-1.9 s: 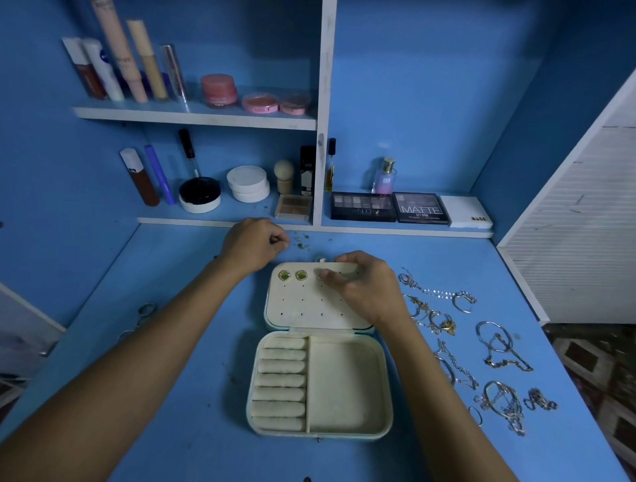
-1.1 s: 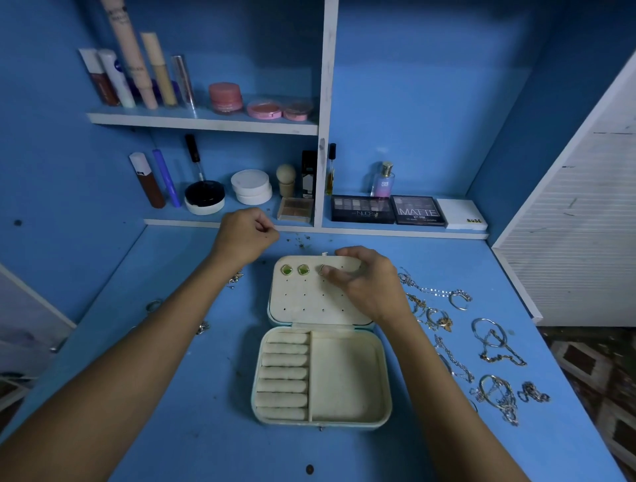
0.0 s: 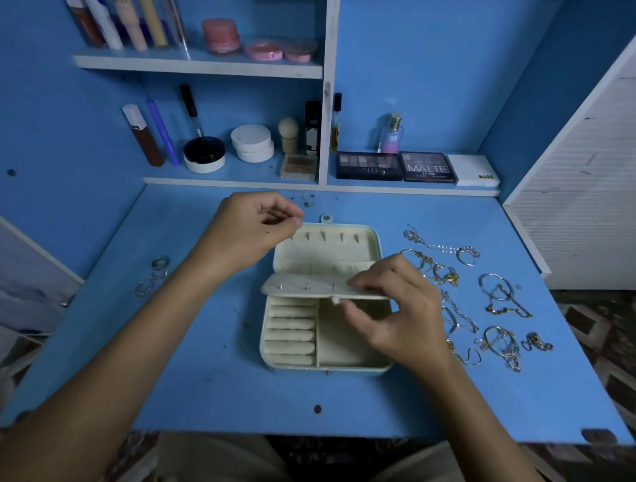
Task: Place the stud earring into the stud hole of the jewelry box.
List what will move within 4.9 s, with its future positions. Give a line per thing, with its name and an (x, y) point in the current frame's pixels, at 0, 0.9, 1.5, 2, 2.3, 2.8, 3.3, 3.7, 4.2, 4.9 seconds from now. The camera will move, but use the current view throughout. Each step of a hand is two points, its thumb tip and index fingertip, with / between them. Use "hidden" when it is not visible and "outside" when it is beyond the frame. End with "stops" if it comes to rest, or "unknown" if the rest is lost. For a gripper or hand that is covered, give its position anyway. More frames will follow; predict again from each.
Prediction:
silver triangular stud earring: hidden hidden hidden hidden hidden hidden hidden hidden (332, 256) (327, 226)
tiny earring back: (301, 221) (333, 297) (336, 302) (333, 304) (332, 301) (331, 308) hidden hidden hidden hidden
left hand: (298, 222)/(300, 218) (332, 294)/(335, 295) (335, 301)/(338, 301) (337, 304)/(340, 306) (336, 298)/(337, 299) (335, 304)/(337, 308) (330, 308)/(331, 309) (330, 307)/(331, 306) (306, 209)/(314, 222) (282, 245)/(280, 236)
right hand: (345, 290)/(354, 282) (341, 300)/(351, 298) (340, 300)/(350, 298) (340, 301)/(350, 299) (342, 297)/(350, 299) (339, 301)/(349, 298) (342, 299)/(349, 297) (343, 299)/(349, 295) (339, 258)/(362, 239) (345, 228)/(364, 199)

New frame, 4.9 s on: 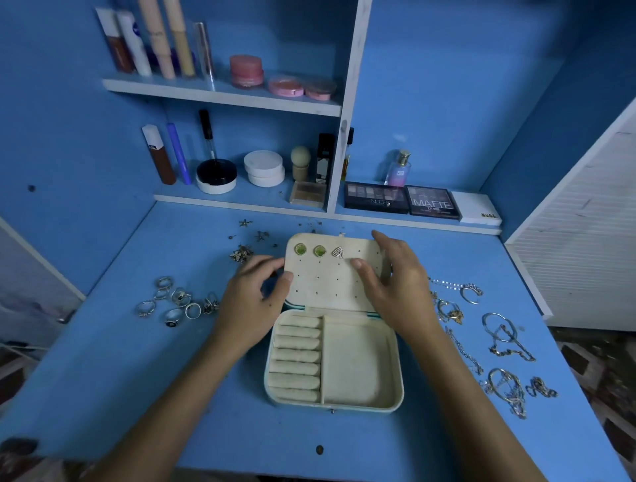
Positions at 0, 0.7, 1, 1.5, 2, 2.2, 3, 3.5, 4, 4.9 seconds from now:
silver triangular stud earring: hidden hidden hidden hidden hidden hidden (238, 249) (249, 226) (311, 214) (373, 245)
right hand: (354, 260)/(373, 231) (353, 261)/(363, 251) (360, 249)/(360, 247) (296, 217)/(291, 218) (250, 240)/(243, 241) (252, 239)/(238, 246) (240, 249)/(236, 247) (251, 223)/(252, 226) (312, 213)/(314, 212) (375, 242)/(375, 238)

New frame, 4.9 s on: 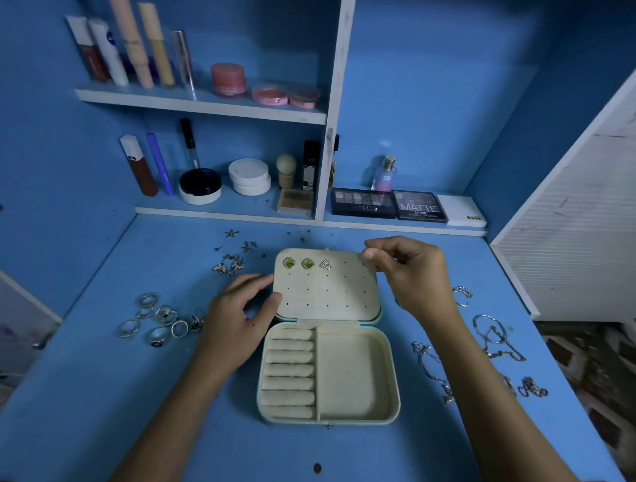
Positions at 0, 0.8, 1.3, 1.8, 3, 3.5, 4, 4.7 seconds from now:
silver triangular stud earring: (364, 253) (355, 266) (352, 264) (348, 263) (344, 263) (343, 265) hidden hidden
left hand: (275, 296)/(276, 274) (275, 297)/(279, 275) (276, 298)/(278, 274) (276, 297)/(278, 273) (276, 298)/(280, 277) (277, 243)/(282, 241) (315, 242)/(319, 236) (314, 220)/(315, 223)
right hand: (366, 250)/(366, 246) (360, 270)/(353, 265) (351, 263)/(359, 262) (350, 264)/(358, 259) (348, 258)/(351, 245) (346, 259)/(350, 252) stops

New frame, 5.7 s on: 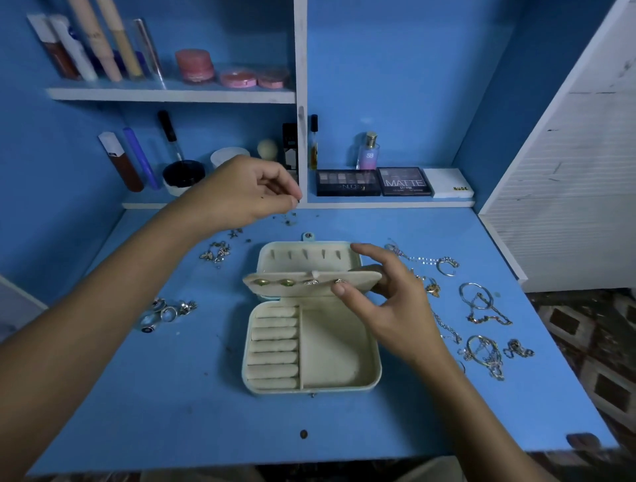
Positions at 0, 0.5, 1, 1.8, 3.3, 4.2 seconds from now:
tiny earring back: (298, 203) (325, 267) (337, 309) (341, 323) (339, 321) (340, 327)
left hand: (296, 204)/(300, 198) (321, 267)/(326, 265) (335, 307)/(342, 308) (342, 322)/(350, 320) (343, 315)/(348, 318) (338, 327)/(344, 328)
right hand: (335, 286)/(350, 248) (339, 322)/(344, 303) stops

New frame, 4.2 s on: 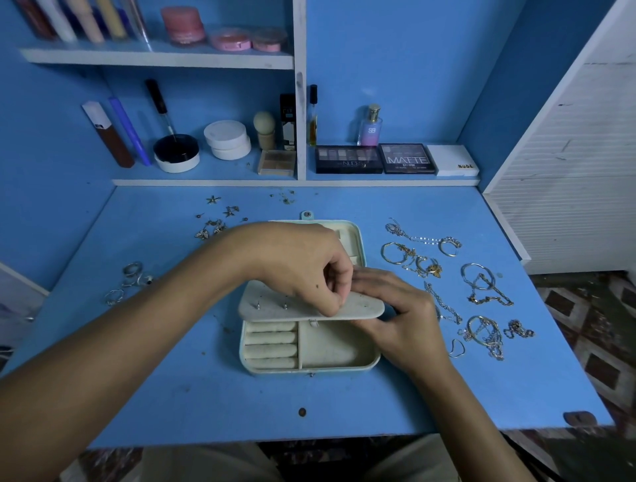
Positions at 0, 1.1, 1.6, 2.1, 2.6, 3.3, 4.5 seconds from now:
jewelry box with hinged stud panel: (310, 301) (310, 295) stops
starfish stud earring: (231, 211) (231, 211) (231, 211) (231, 211) (231, 211) (231, 211) (263, 175)
left hand: (338, 306)/(344, 307) (267, 181)/(275, 217) (244, 216)/(251, 238) (258, 243)/(261, 238) (258, 241)/(261, 236) stops
right hand: (342, 303)/(344, 283) (335, 243)/(348, 241) (360, 208)/(353, 211) (356, 216)/(347, 221) (329, 184)/(323, 186) (233, 199)/(230, 200) (270, 178)/(269, 181)

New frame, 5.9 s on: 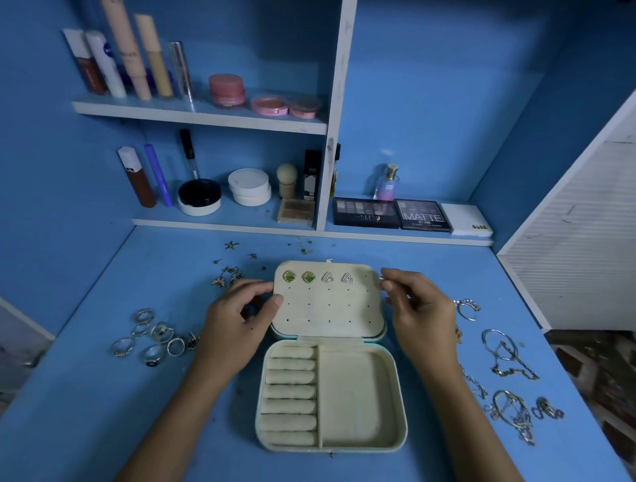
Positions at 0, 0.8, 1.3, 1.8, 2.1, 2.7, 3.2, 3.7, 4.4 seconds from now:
starfish stud earring: (382, 279) (373, 276) (370, 275) (372, 272) (373, 274) (369, 272) stops
left hand: (276, 299)/(279, 290) (279, 301)/(281, 284) (279, 301)/(281, 284) (278, 300)/(278, 284) (279, 300)/(278, 285) (268, 284)/(273, 274) (291, 238)/(297, 236) (298, 255)/(304, 249) (300, 254)/(303, 250)
right hand: (387, 282)/(383, 273) (375, 278)/(393, 270) (374, 278)/(393, 269) (377, 274)/(387, 272) (388, 274)/(385, 262) (374, 273)/(371, 269) stops

